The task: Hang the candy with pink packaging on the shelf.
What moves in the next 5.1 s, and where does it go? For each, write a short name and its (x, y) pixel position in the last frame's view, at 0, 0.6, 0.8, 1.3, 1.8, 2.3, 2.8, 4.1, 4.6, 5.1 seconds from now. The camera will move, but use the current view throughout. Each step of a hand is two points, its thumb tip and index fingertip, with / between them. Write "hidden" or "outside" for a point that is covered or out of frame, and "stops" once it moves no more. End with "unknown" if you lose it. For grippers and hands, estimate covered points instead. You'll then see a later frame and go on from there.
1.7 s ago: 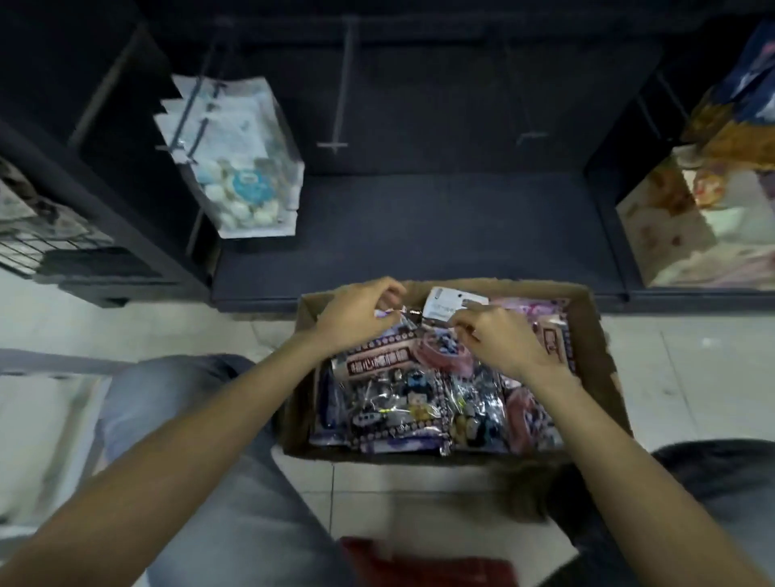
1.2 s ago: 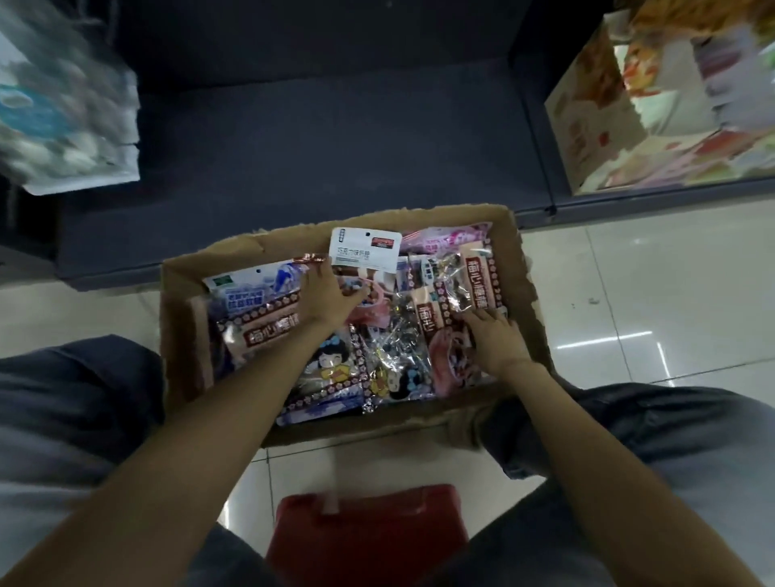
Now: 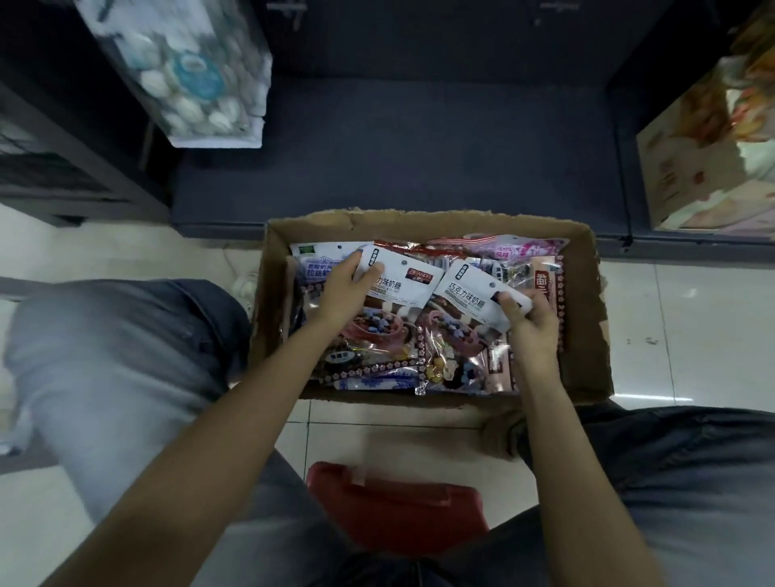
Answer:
pink and white candy pouch: (390, 300) outside outside outside outside outside outside hidden hidden hidden
pink and white candy pouch: (466, 312) outside hidden outside outside outside hidden outside outside hidden
left hand: (381, 263)/(380, 260) outside unknown
right hand: (502, 295)/(503, 296) outside unknown

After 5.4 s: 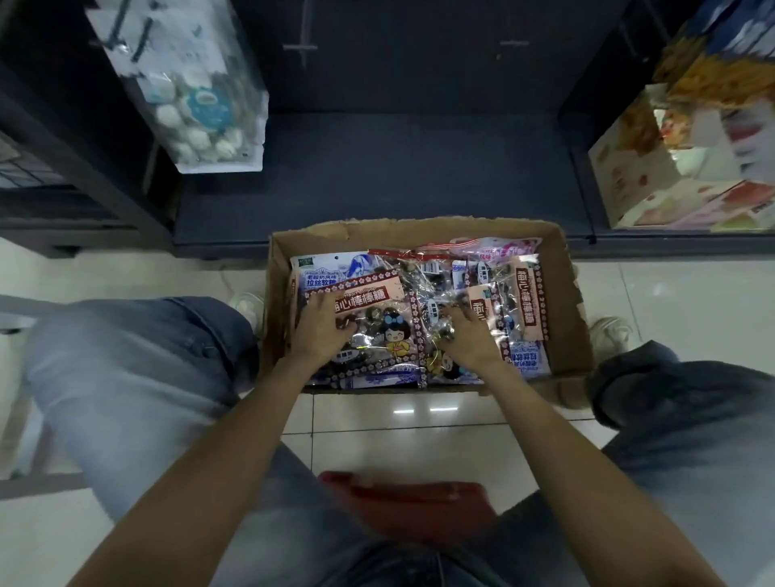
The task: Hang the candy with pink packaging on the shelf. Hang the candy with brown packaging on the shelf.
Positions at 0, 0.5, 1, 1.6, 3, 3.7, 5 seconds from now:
brown lollipop bag: (375, 324) (361, 337) (351, 336) (449, 280) (601, 118) (636, 28) outside
brown lollipop bag: (460, 333) (461, 329) (496, 300) (547, 262) (664, 180) (653, 182) (591, 120)
left hand: (356, 325)/(343, 293) (365, 320)/(355, 282) (356, 297)/(350, 280) (473, 251)/(477, 245) (631, 54)/(636, 58) (621, 22)/(619, 3) (623, 59)/(619, 64)
right hand: (432, 345)/(442, 308) (482, 328)/(501, 312) (513, 293)/(513, 284) (550, 255)/(537, 244) (696, 58)/(693, 70) (682, 112)/(694, 121) (675, 53)/(688, 57)

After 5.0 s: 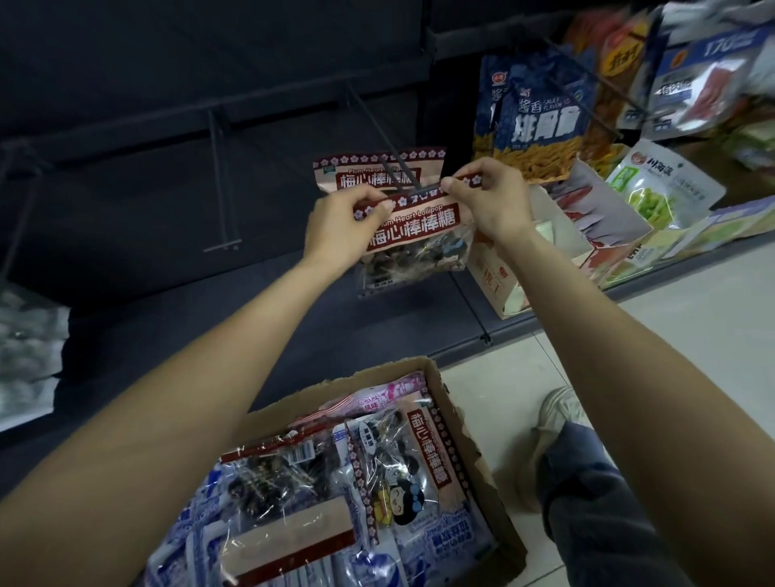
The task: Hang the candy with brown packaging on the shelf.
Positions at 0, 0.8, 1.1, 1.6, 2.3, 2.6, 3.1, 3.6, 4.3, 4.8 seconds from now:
brown lollipop bag: (414, 240) (392, 206) (392, 206) (392, 206) (392, 206) (392, 206) (392, 206) (392, 206) (392, 206) hidden
brown lollipop bag: (402, 466) (402, 466) (402, 466) (381, 465) (373, 504) (370, 483) (409, 468) (467, 352) (456, 252) (444, 247)
brown lollipop bag: (285, 502) (285, 502) (285, 502) (271, 496) (261, 502) (268, 500) (280, 456) (364, 340) (391, 239) (401, 180)
left hand: (390, 199)/(391, 203) (369, 205)/(362, 179) (360, 408)/(363, 388) (323, 482)/(302, 441) outside/(277, 504) (256, 579)/(264, 560) (248, 426)/(249, 420) (395, 285)/(400, 287) (391, 188)/(394, 187) (368, 161)/(372, 153)
right hand: (443, 178)/(456, 179) (432, 244)/(424, 231) (409, 392)/(399, 382) (344, 545)/(362, 465) (401, 472)/(405, 468) (378, 457)/(385, 459) (424, 442)/(419, 432) (444, 272)/(464, 245) (446, 175)/(457, 175) (432, 187)/(455, 196)

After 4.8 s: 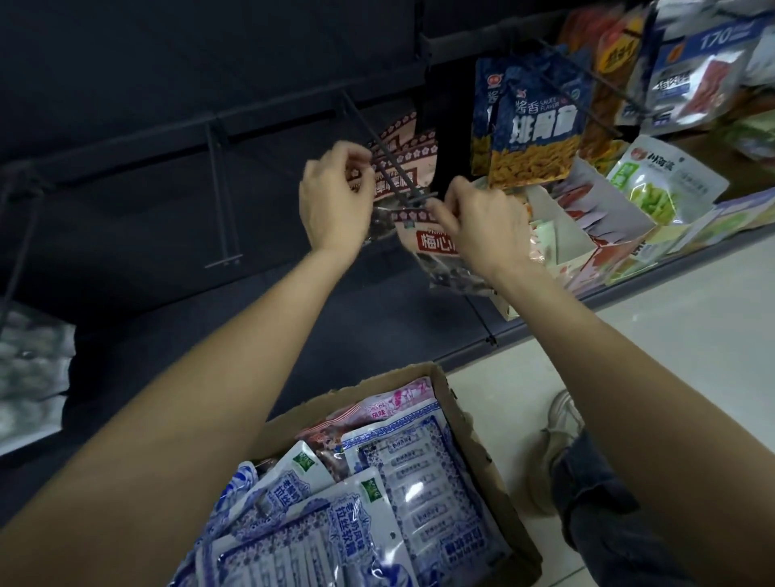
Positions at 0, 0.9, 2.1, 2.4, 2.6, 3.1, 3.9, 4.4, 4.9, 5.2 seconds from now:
brown lollipop bag: (446, 252) (407, 254) (394, 217) (389, 208) (384, 200) stops
brown lollipop bag: (400, 188) (377, 183) hidden hidden hidden hidden hidden hidden hidden hidden
brown lollipop bag: hidden hidden hidden hidden hidden outside outside (378, 373) (414, 273) (408, 254)
left hand: (366, 170)/(369, 161) (371, 212)/(368, 212) (351, 176)/(340, 175) (343, 189)/(331, 159) (333, 329)/(329, 292) outside/(183, 541) (110, 565)/(111, 566) (357, 342)/(354, 348) (399, 217)/(397, 222) (386, 197)/(388, 208)
right hand: (431, 193)/(455, 201) (459, 187)/(459, 192) (442, 174)/(449, 151) (412, 228)/(412, 193) (414, 314)/(408, 291) outside/(275, 547) outside/(185, 570) (390, 328)/(393, 327) (437, 203)/(438, 204) (429, 188)/(427, 187)

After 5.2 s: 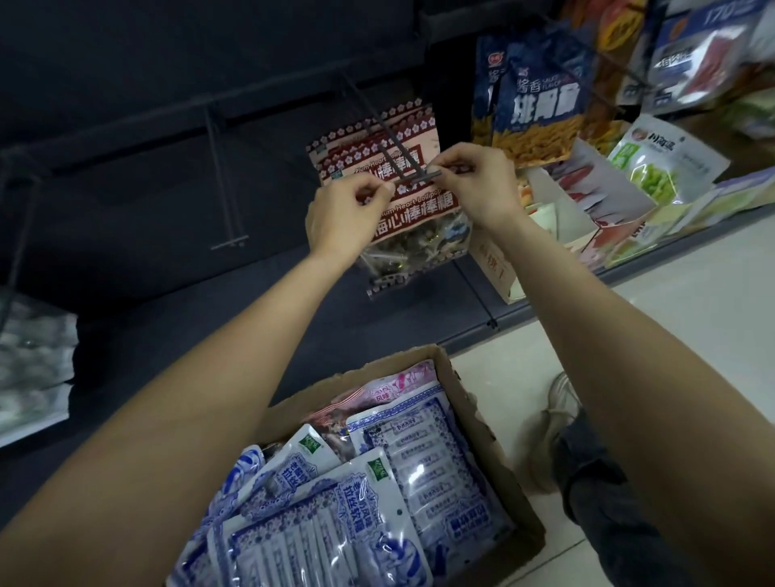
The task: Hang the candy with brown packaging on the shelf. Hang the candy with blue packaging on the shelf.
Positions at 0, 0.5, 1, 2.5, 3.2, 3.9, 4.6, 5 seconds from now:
brown lollipop bag: (412, 236) (415, 228) (422, 230) (396, 201) stops
blue and white candy bag: (317, 539) (317, 539) (317, 539) (317, 539) (335, 541) (241, 513) (132, 355) (146, 356)
left hand: (390, 178)/(391, 189) (395, 176)/(396, 187) (395, 172)/(396, 183) (321, 397)/(328, 375) (269, 576)/(245, 499) (148, 516)/(131, 518) outside outside
right hand: (432, 168)/(430, 168) (432, 160)/(434, 162) (439, 156)/(437, 158) (390, 366)/(381, 353) (386, 526)/(393, 514) (205, 503)/(210, 498) (45, 329)/(49, 340) (58, 309)/(88, 326)

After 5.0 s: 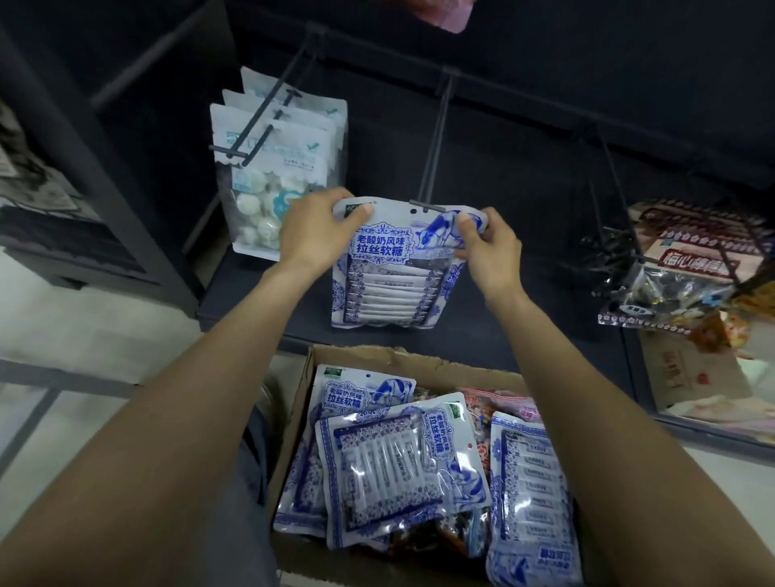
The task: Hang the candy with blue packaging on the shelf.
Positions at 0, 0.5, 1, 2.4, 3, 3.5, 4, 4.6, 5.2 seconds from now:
blue and white candy bag: (397, 264) (411, 219) (426, 168) (426, 168) (426, 168) (426, 168) (426, 168) hidden hidden
blue and white candy bag: (402, 468) (402, 468) (402, 468) (422, 439) (413, 268) (401, 264) (420, 202) (415, 237) (415, 237)
blue and white candy bag: (333, 418) (333, 418) (333, 418) (333, 418) (333, 418) (333, 418) (333, 418) (333, 418) (360, 449)
left hand: (367, 199)/(354, 204) (380, 206)/(381, 155) (400, 268)/(403, 253) (442, 394)/(434, 376) (418, 218)/(407, 214) (407, 199)/(406, 189) (410, 157)/(413, 156) (379, 381)/(370, 338) (357, 461)/(350, 415)
right hand: (460, 214)/(464, 238) (471, 183)/(460, 201) (463, 275)/(465, 247) (459, 402)/(449, 395) (470, 231)/(465, 227) (457, 212)/(453, 228) (473, 171)/(475, 167) (422, 404)/(429, 387) (394, 436)/(395, 455)

